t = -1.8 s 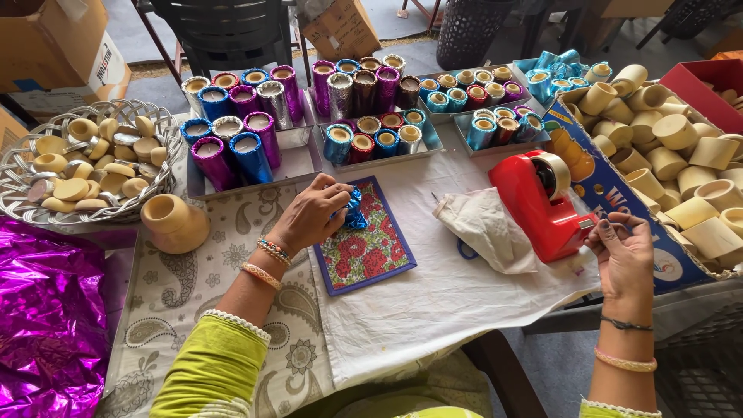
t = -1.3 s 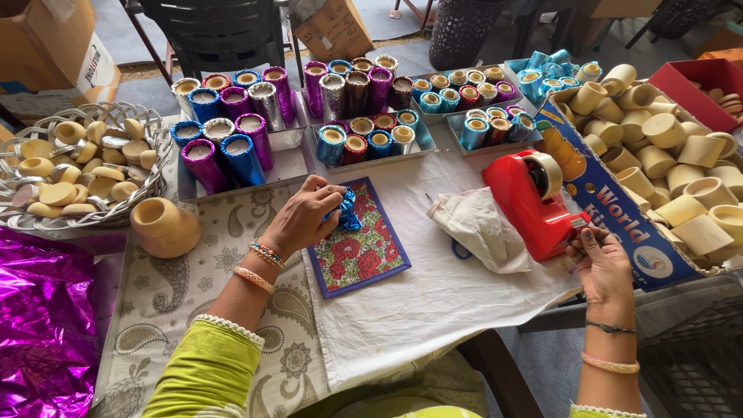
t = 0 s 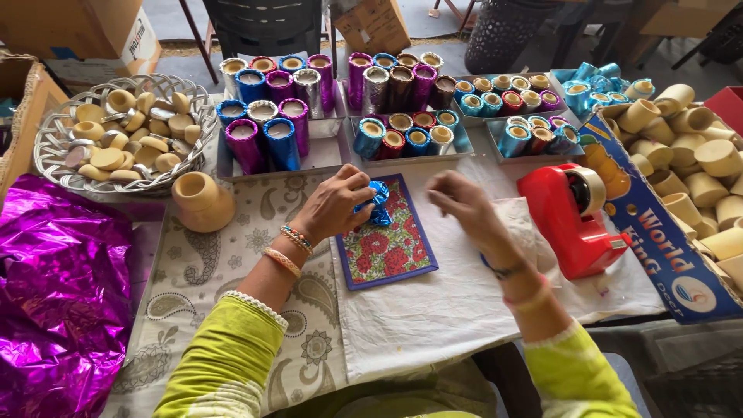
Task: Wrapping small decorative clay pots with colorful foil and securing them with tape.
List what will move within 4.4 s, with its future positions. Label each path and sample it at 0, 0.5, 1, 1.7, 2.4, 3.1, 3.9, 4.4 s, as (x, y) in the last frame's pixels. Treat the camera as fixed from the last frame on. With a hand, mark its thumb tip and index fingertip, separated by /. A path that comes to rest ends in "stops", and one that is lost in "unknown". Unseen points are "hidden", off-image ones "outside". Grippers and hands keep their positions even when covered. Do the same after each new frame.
blue foil-wrapped pot: (377, 203) (378, 205) (376, 207) (373, 203) (372, 200) (376, 186) stops
left hand: (371, 206)/(371, 194) (372, 208)/(372, 196) (373, 210)/(375, 191) (369, 208)/(373, 192) (368, 207)/(366, 191) (365, 177)/(356, 155) (376, 196)/(375, 165) (369, 183)/(370, 163)
right hand: (432, 195)/(429, 192) (379, 188)/(381, 187) (380, 190)/(384, 170) (370, 183)/(375, 180) (372, 179)/(378, 179) (409, 157)/(393, 168) (388, 185)/(385, 159) (414, 162)/(397, 156)

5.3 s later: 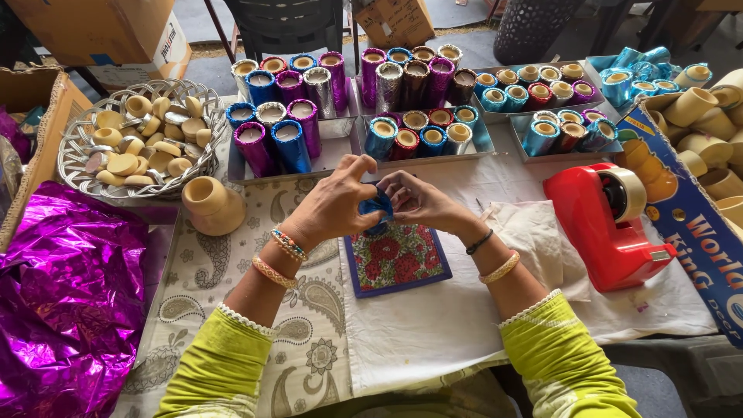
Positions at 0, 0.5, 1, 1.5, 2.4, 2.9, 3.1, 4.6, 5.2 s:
left hand: (380, 216)/(373, 200) (368, 212)/(374, 190) (375, 205)/(378, 190) (366, 206)/(370, 172) (368, 211)/(373, 181) (364, 225)/(366, 215) (363, 226)/(366, 217) (358, 220)/(363, 208) (359, 229)/(375, 213)
right hand: (390, 223)/(379, 189) (387, 219)/(379, 182) (380, 215)/(379, 183) (377, 211)/(378, 185) (377, 208)/(380, 186) (378, 205)/(379, 186) (385, 202)/(377, 184) (387, 212)/(380, 206) (398, 204)/(388, 195)

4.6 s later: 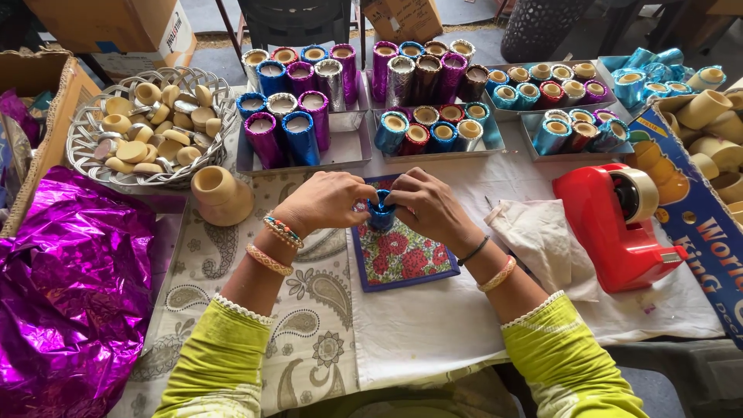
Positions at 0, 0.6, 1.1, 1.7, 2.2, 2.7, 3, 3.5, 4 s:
left hand: (366, 217)/(371, 205) (366, 226)/(383, 210) (368, 222)/(387, 207) (367, 218)/(375, 209) (370, 218)/(378, 199) (370, 216)/(377, 201) (381, 220)/(376, 203) stops
right hand: (395, 209)/(388, 203) (406, 202)/(397, 193) (401, 215)/(393, 198) (385, 226)/(389, 211) (385, 225)/(388, 209) (387, 221)/(387, 202) (391, 216)/(393, 190) stops

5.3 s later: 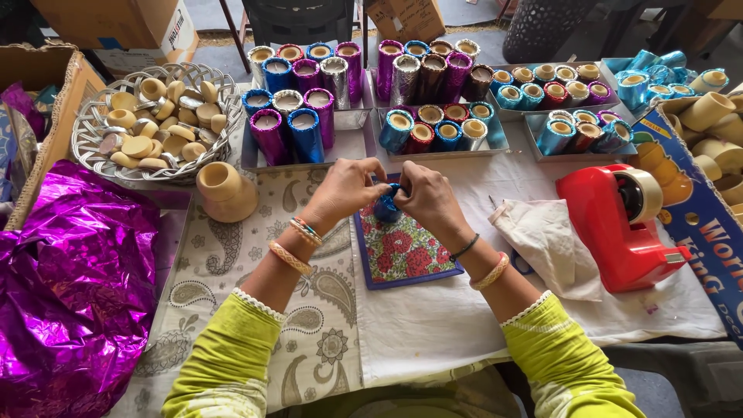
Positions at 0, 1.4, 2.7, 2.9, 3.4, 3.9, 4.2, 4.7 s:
left hand: (387, 187)/(383, 180) (387, 207)/(389, 184) (378, 211)/(384, 201) (378, 209)/(383, 195) (375, 212)/(382, 204) stops
right hand: (398, 191)/(410, 185) (397, 211)/(394, 198) (394, 215)/(391, 202) (396, 215)/(394, 204) (394, 217)/(389, 204) (389, 217)/(390, 203) stops

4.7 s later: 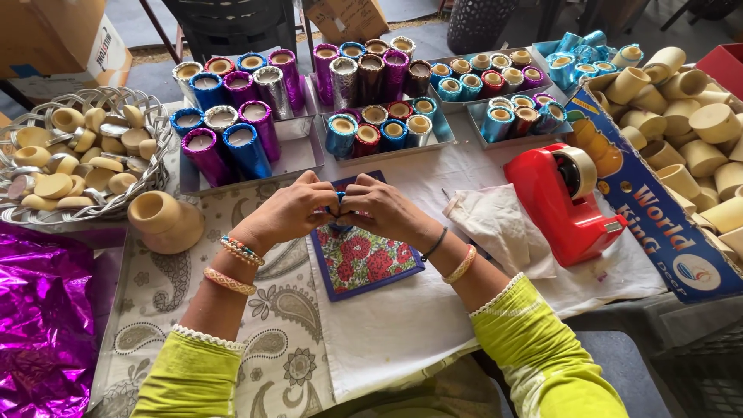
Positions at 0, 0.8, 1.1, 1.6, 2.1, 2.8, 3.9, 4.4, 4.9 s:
blue foil-wrapped pot: (339, 215) (340, 215) (342, 214) (349, 203) stops
left hand: (330, 225)/(333, 214) (340, 199)/(340, 193) (339, 194)/(337, 194) (342, 192)/(343, 182) (341, 203)/(334, 201) (345, 203)/(336, 197) (330, 206)/(339, 195) stops
right hand: (340, 224)/(339, 213) (344, 229)/(345, 215) (346, 228)/(345, 216) (350, 217)/(353, 202) (348, 220)/(348, 200) (347, 212)/(354, 189) (346, 216)/(346, 196) stops

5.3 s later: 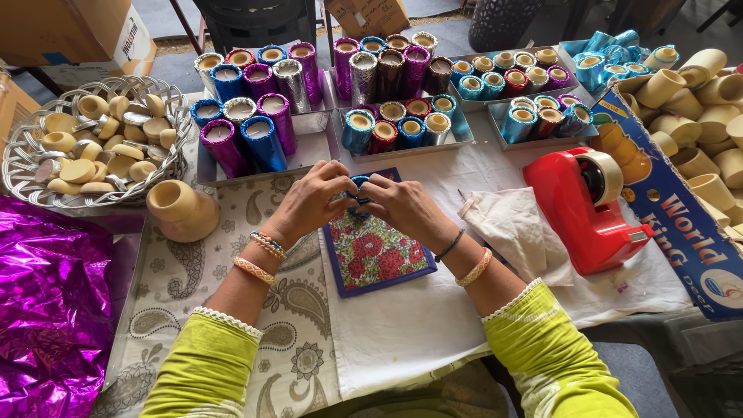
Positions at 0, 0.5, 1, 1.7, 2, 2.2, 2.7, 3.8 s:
left hand: (353, 206)/(352, 191) (354, 206)/(354, 193) (354, 205)/(354, 191) (353, 209)/(351, 185) (352, 213)/(358, 189) (358, 216)/(360, 189) (364, 192)/(358, 177) (368, 213)/(357, 172)
right hand: (359, 210)/(362, 193) (361, 209)/(364, 192) (362, 206)/(364, 191) (377, 175)/(375, 166) (375, 178)/(369, 169) (374, 182)/(372, 176) (379, 180)/(373, 164) (380, 210)/(368, 176)

